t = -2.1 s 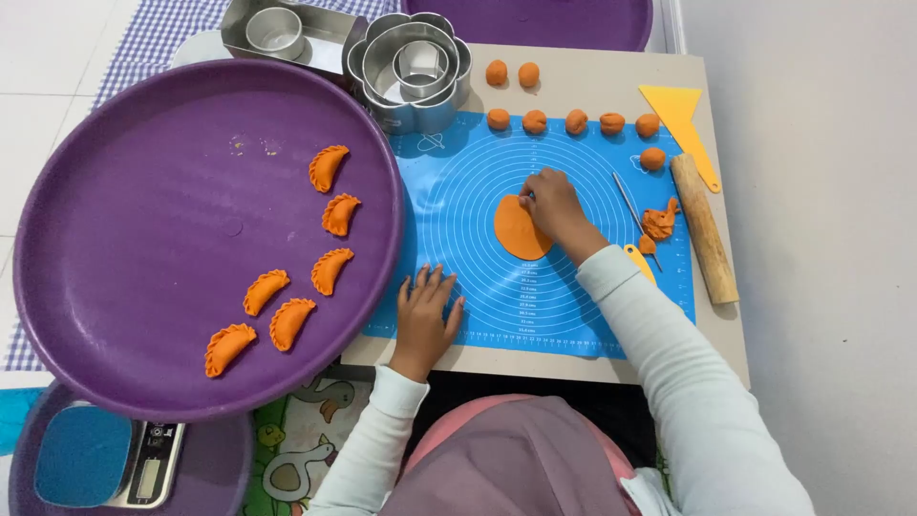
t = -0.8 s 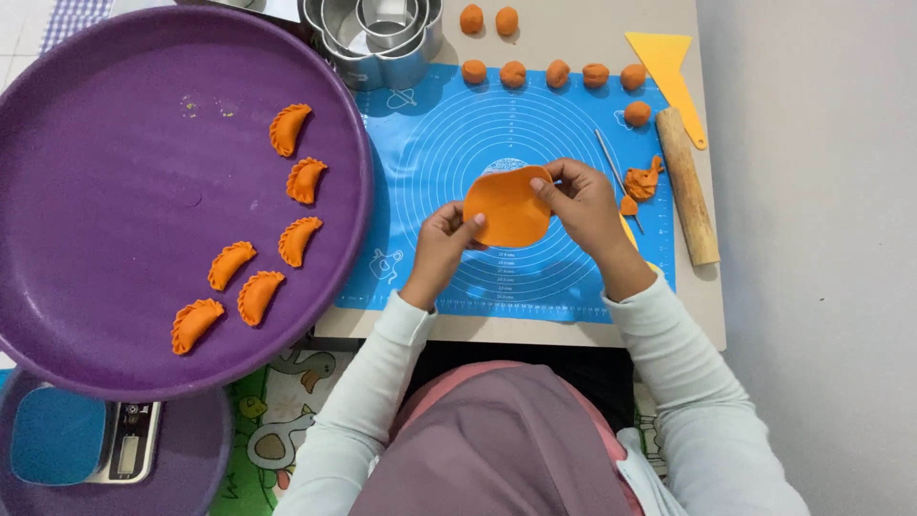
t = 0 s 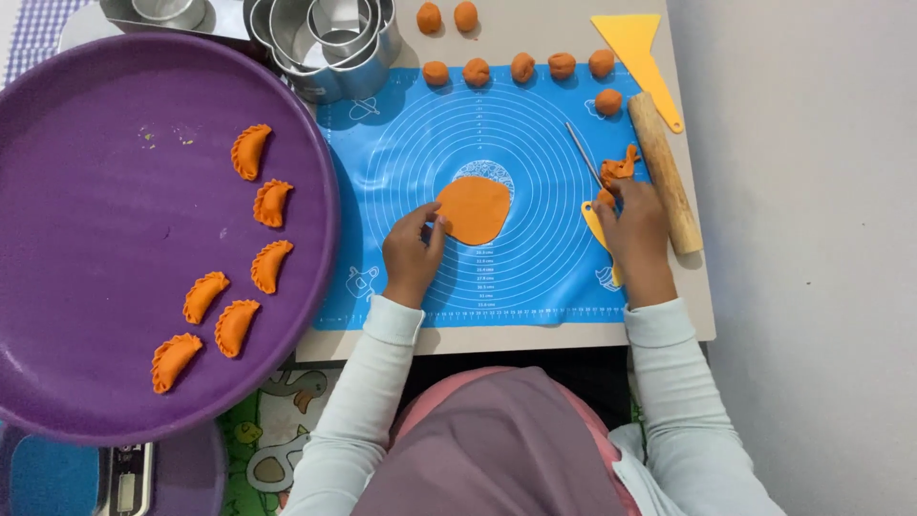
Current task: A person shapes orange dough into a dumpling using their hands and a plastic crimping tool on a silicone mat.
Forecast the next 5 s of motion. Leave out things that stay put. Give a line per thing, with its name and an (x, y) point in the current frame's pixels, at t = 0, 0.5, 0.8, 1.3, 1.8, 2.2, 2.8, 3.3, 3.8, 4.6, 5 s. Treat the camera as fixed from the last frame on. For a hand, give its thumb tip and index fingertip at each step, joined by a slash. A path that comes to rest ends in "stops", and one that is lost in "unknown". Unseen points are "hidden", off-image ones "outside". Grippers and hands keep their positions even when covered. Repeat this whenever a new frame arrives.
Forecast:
small piece of orange dough: (606, 198) hidden hidden hidden hidden hidden (513, 132) (460, 154) (454, 147) (439, 158) (442, 154)
left hand: (442, 217)/(439, 206) (436, 216)/(439, 208) (436, 217)/(440, 210) (436, 217)/(442, 212) (436, 218)/(443, 212) (434, 218)/(441, 213) (409, 160)/(430, 154) (442, 149)/(449, 139) (460, 164)/(447, 127) (433, 148)/(442, 160) (438, 141)/(456, 164)
right hand: (595, 202)/(610, 186) (639, 161)/(634, 129) (636, 158)/(626, 159) (633, 166)/(629, 153) (626, 168)/(634, 162) (634, 162)/(636, 165) (517, 139)/(516, 98) (458, 152)/(451, 152) (468, 135)/(450, 135) (443, 164)/(446, 157) (436, 165)/(430, 130)

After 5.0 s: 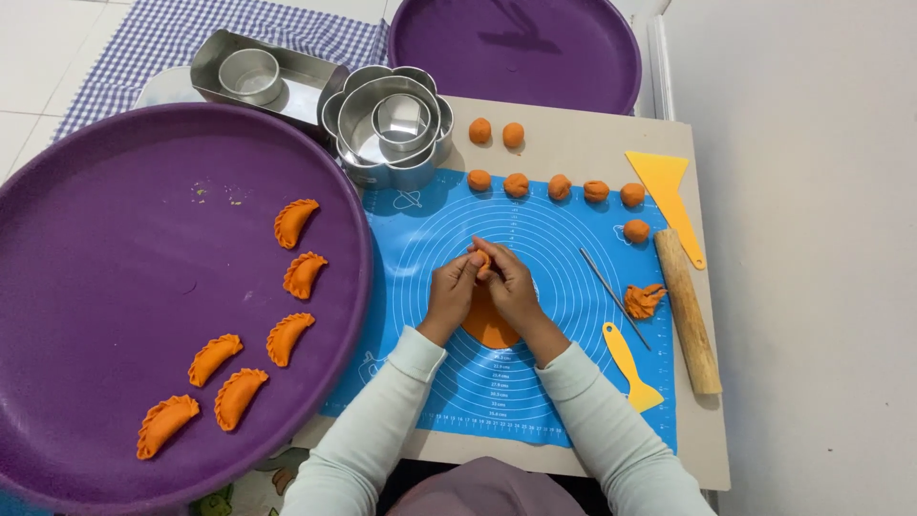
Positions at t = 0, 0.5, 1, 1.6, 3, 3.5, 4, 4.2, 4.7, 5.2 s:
small piece of orange dough: (483, 264) (507, 259) (483, 258) (502, 264) (492, 267) (492, 267) (480, 269) (485, 267) (508, 262) (485, 262)
left hand: (480, 251)/(493, 273) (504, 272)/(516, 271) (486, 255)/(491, 265) (498, 262)/(511, 264) (485, 270)/(502, 260) (496, 267)/(502, 261) (474, 257)/(486, 257) (479, 256)/(496, 270) (496, 274)/(508, 289) (483, 255)/(495, 263)
right hand: (474, 271)/(473, 236) (506, 251)/(491, 260) (482, 267)/(469, 237) (505, 266)/(484, 268) (490, 260)/(477, 255) (502, 265)/(472, 254) (473, 267)/(467, 242) (479, 269)/(471, 248) (504, 257)/(491, 261) (478, 272)/(466, 252)

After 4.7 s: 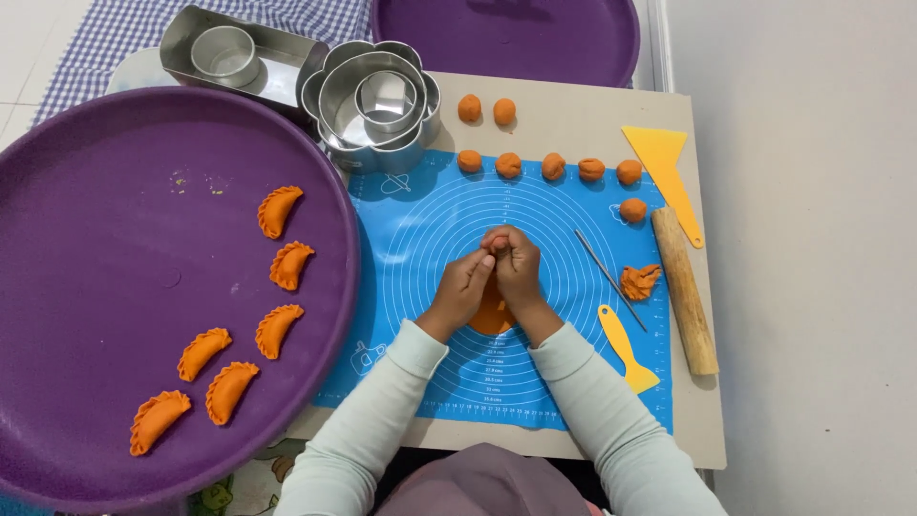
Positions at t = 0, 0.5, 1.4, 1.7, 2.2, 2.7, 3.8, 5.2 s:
small piece of orange dough: (499, 245) (475, 245) (479, 252) (472, 251) (483, 252) (485, 258) (483, 251) (472, 251)
left hand: (487, 257)/(500, 272) (473, 239)/(486, 246) (481, 249)/(492, 242) (466, 242)/(480, 244) (474, 247)/(490, 240) (487, 254)/(498, 241) (473, 244)/(490, 261) (468, 242)/(482, 244)
right hand: (494, 240)/(481, 245) (468, 256)/(455, 235) (479, 246)/(456, 227) (474, 252)/(459, 221) (477, 252)/(469, 239) (496, 245)/(463, 243) (480, 243)/(464, 240) (471, 251)/(457, 229)

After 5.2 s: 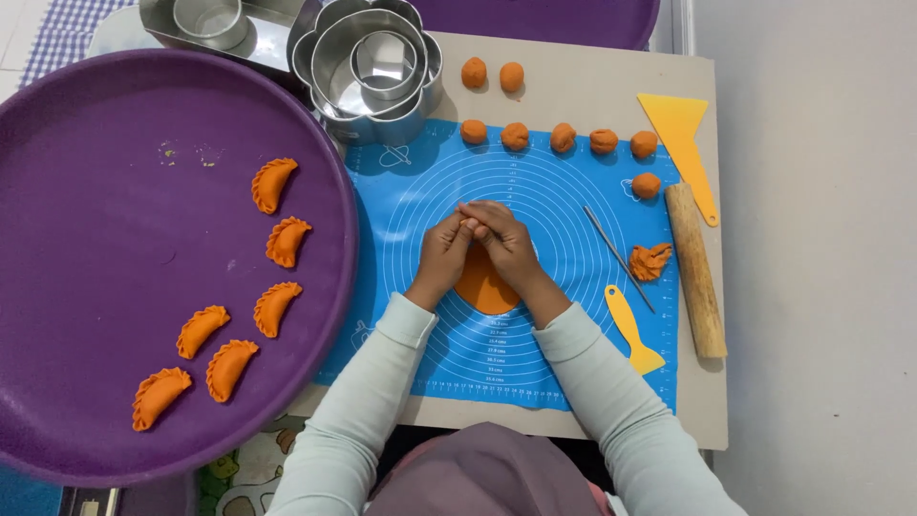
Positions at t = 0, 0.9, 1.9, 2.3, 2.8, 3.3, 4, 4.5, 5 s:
left hand: (471, 218)/(486, 221) (489, 233)/(492, 228) (478, 219)/(495, 231) (474, 219)/(491, 214) (452, 206)/(470, 222) (469, 212)/(486, 242) (469, 210)/(482, 214) (477, 219)/(489, 213) (481, 222)/(486, 220)
right hand: (475, 228)/(460, 205) (492, 237)/(460, 212) (475, 232)/(475, 218) (472, 234)/(461, 208) (457, 236)/(461, 197) (470, 233)/(463, 212) (490, 229)/(475, 199) (478, 229)/(466, 213) (480, 224)/(467, 217)

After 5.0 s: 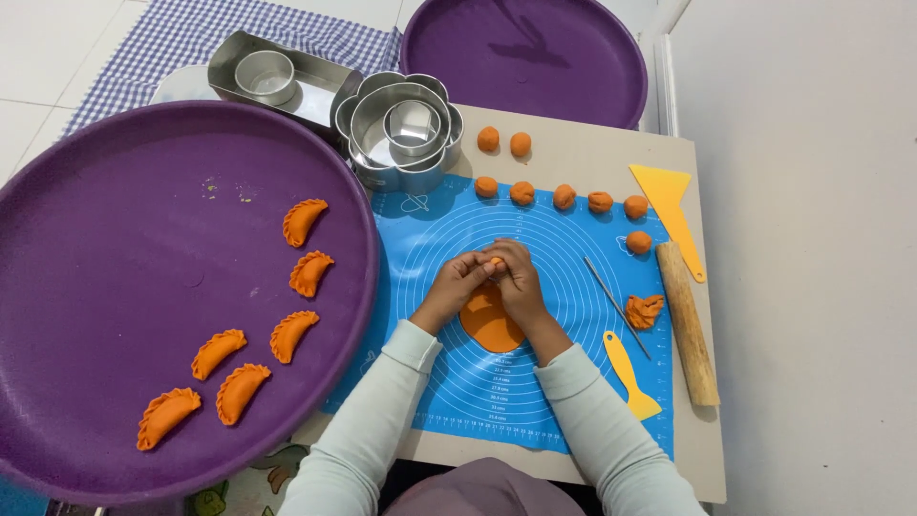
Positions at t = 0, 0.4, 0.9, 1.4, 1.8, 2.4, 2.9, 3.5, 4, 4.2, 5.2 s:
right hand: (493, 265)/(481, 259) (490, 265)/(483, 265) (487, 275)/(471, 248) (469, 286)/(471, 243) (481, 276)/(473, 247) (498, 263)/(475, 246) (479, 279)/(475, 257) (468, 275)/(474, 247) (478, 269)/(478, 242) (477, 276)/(473, 242) (488, 269)/(489, 244)

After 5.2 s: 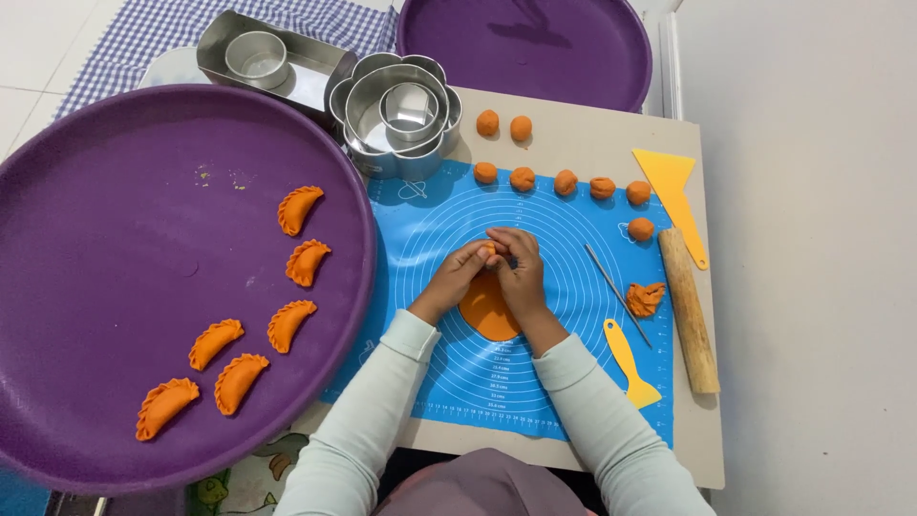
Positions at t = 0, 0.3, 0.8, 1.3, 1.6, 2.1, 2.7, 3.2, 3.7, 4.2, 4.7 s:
small piece of orange dough: (489, 249) (482, 255) (462, 245) (458, 243) (450, 239) (457, 243) (455, 249) (459, 240) (455, 237) (457, 242) (458, 245)
left hand: (489, 248)/(506, 242) (482, 243)/(496, 247) (459, 233)/(470, 242) (454, 231)/(469, 242) (462, 233)/(470, 237) (457, 229)/(472, 247) (453, 244)/(465, 239) (459, 232)/(473, 240) (452, 233)/(468, 236) (455, 231)/(466, 244) (457, 247)/(470, 232)

